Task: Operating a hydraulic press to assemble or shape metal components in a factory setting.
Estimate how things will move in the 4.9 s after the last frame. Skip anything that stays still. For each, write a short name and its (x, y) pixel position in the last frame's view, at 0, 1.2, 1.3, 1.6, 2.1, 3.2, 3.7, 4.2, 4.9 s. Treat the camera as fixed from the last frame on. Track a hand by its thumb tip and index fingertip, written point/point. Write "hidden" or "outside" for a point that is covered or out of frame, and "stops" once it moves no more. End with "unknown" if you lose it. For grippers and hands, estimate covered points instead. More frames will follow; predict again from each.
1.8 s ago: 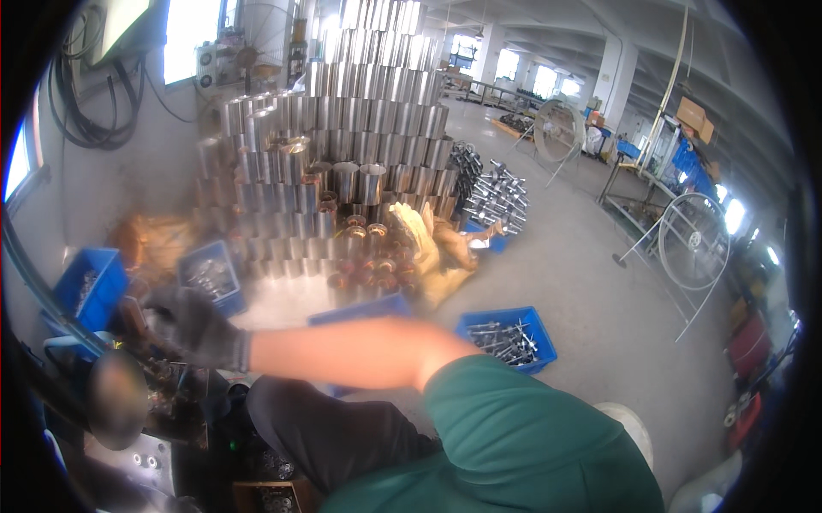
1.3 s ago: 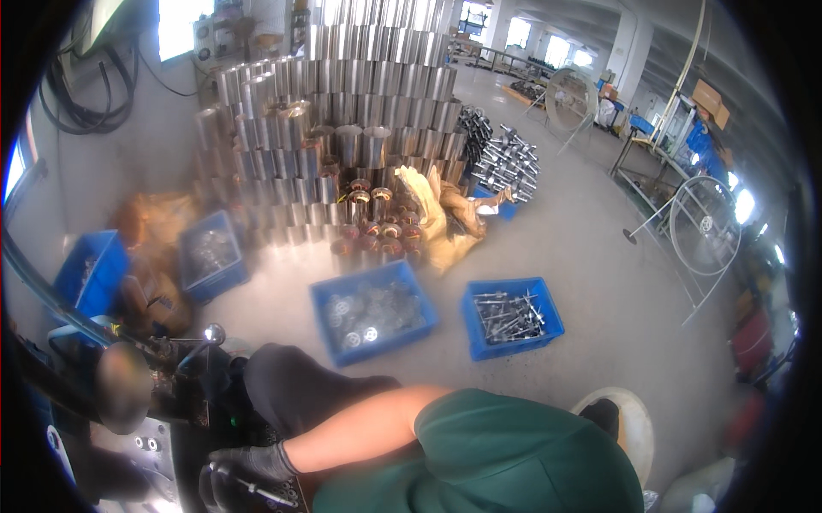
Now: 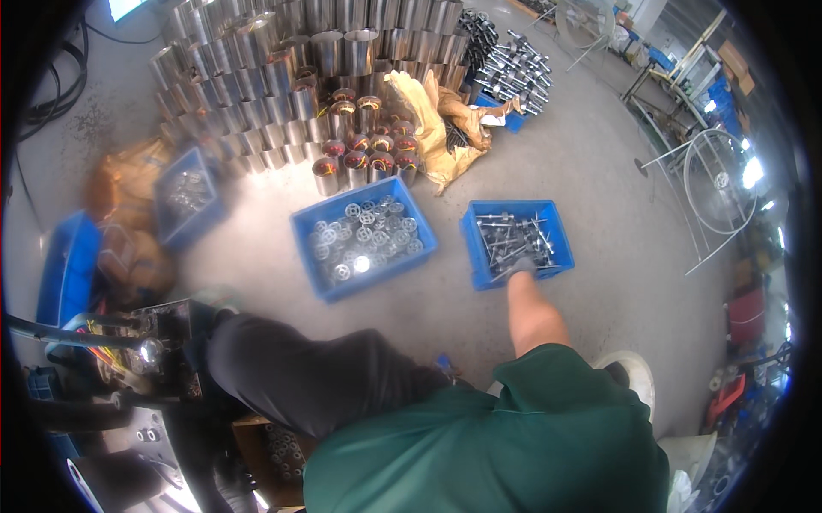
steel rotor shaft: hidden outside outside outside outside (168, 484) (167, 489) (169, 483) (184, 457)
small metal ring: hidden (162, 420) (162, 420) (167, 403) (167, 395) (139, 415) (75, 449) (81, 450) hidden
left hand: (240, 457)/(227, 448) (213, 486)/(199, 483) (208, 491)/(196, 491) outside outside (174, 455)/(171, 452) (176, 461)/(163, 457) (176, 454)/(175, 453) (190, 442)/(192, 443)
right hand: (526, 255)/(519, 256) (201, 383)/(189, 388) (193, 393)/(181, 399) (179, 392)/(170, 394) (181, 390)/(174, 385) (151, 395)/(146, 390) (77, 426)/(70, 419) (79, 423)/(69, 412) (205, 416)/(203, 407)

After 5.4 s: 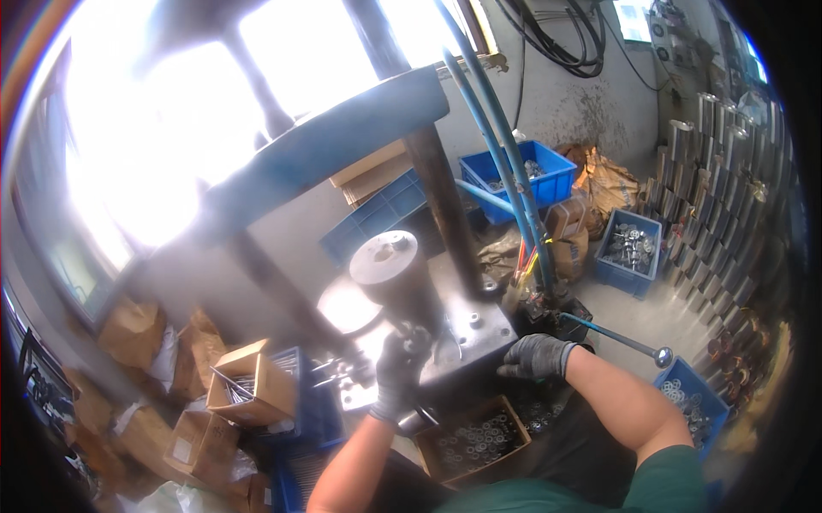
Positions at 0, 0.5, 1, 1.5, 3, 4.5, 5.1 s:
blue press lever with ball knob: (614, 335) (614, 335) (614, 335) (614, 335) (598, 347) (586, 335) (598, 349)
steel rotor shaft: (407, 344) (370, 220) (380, 218) (390, 217) stops
left hand: (424, 344)/(411, 328) (390, 226)/(377, 209) (399, 232)/(390, 212) (407, 228)/(394, 206) (411, 215)/(394, 197) (405, 211)/(396, 207) (409, 210)/(400, 208)
right hand: (504, 369)/(514, 366) (496, 388)/(495, 387) (511, 399)/(507, 394) (540, 399)/(530, 390) (634, 399)/(637, 387) (637, 353)/(631, 339) (634, 398)/(632, 381)

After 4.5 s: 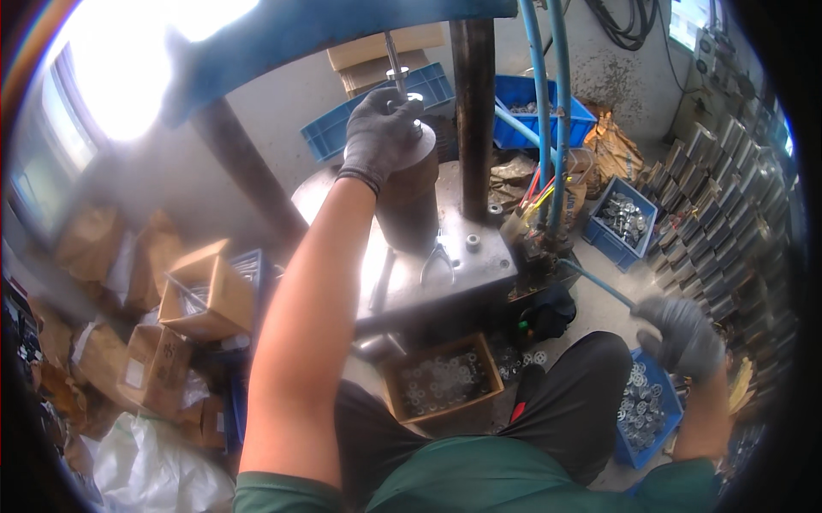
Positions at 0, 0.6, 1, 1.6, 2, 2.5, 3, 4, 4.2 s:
blue press lever with ball knob: (609, 290) (610, 308) (610, 306) (622, 234) (625, 231) (625, 285) (639, 296) stops
steel rotor shaft: (405, 104) (406, 104) (405, 105) (403, 108) (402, 106) (464, 321) (487, 359) (620, 507) outside
left hand: (422, 102)/(408, 98) (428, 101)/(414, 99) (429, 105)/(413, 101) (423, 110)/(408, 98) (420, 118)/(405, 94) (483, 333)/(478, 298) (489, 383)/(495, 353) (443, 362)/(455, 348) (439, 367)/(452, 353)
right hand: (647, 324)/(643, 308) (631, 370)/(631, 352) (635, 365)/(632, 347) (648, 148)/(648, 138) (649, 144)/(646, 140) (695, 262)/(680, 249) (518, 332)/(499, 345) (624, 480)/(624, 480) outside

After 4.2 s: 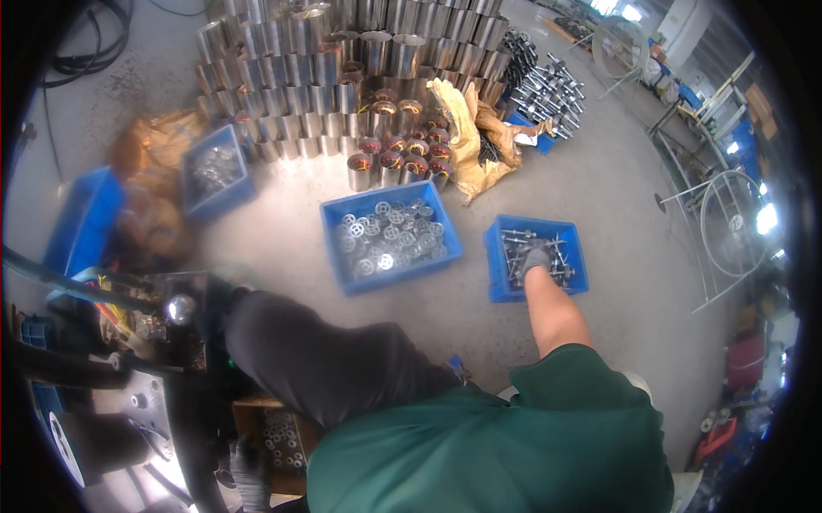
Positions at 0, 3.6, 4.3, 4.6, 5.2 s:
steel rotor shaft: hidden outside (170, 507) outside (154, 499)
left hand: (262, 451)/(250, 436) (151, 494)/(152, 499) (162, 470)/(154, 470) (153, 500)/(150, 504) (146, 478)/(148, 477)

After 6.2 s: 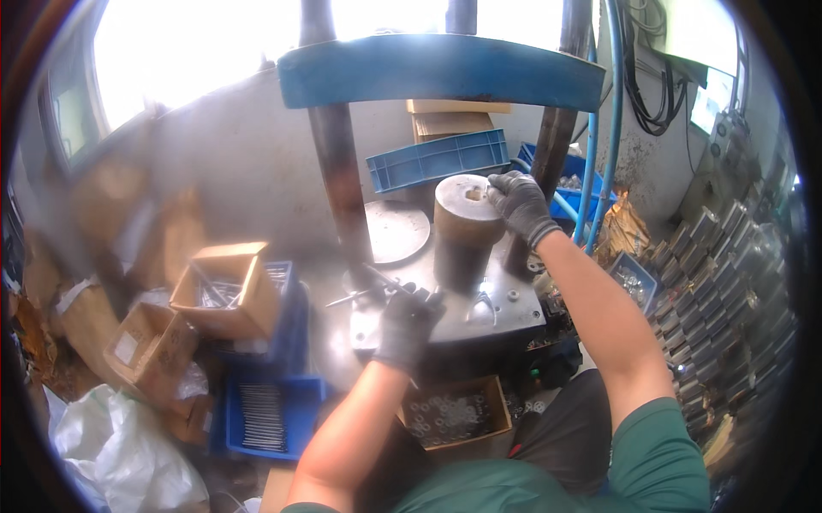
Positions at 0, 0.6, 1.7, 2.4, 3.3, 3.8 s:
blue press lever with ball knob: hidden (639, 347) (639, 347) (616, 357) (620, 349) (638, 298)
steel rotor shaft: (402, 294) (431, 228) (483, 163) (494, 162) stops
small metal ring: (491, 189) (507, 194) hidden hidden hidden hidden
left hand: (415, 298)/(416, 292) (456, 244)/(434, 215) (504, 170)/(491, 155) stops
right hand: (494, 192)/(494, 179) (503, 331)/(504, 322) (591, 386)/(591, 365) (622, 415)/(633, 409) (635, 399)/(636, 387) (676, 242)/(680, 227)

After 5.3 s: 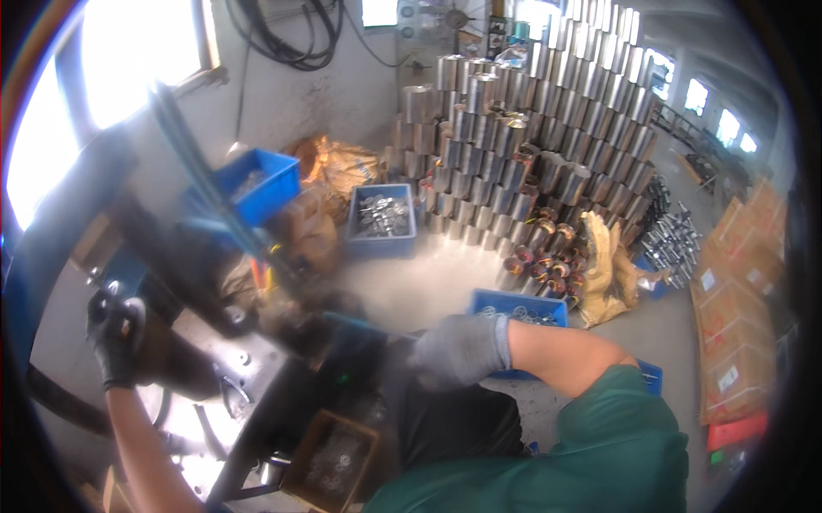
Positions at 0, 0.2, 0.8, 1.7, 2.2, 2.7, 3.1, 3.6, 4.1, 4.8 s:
blue press lever with ball knob: (369, 328) (372, 330) (356, 336) (342, 258) (357, 275) (372, 290) (383, 302) (413, 298) stops
steel rotor shaft: (121, 304) (120, 286) (119, 287) hidden hidden hidden hidden (328, 425) (366, 392) (542, 404)
left hand: (122, 291)/(117, 287) (134, 276)/(129, 274) (132, 280)/(128, 280) unknown
right hand: (427, 374)/(432, 365) (448, 365)/(443, 354) (441, 363)/(435, 352) (310, 247)/(315, 234) (284, 172)/(293, 185) (277, 181)/(279, 180) (401, 280)/(386, 289) (317, 391)/(304, 406) (366, 343)/(351, 366) (555, 381)/(547, 384)

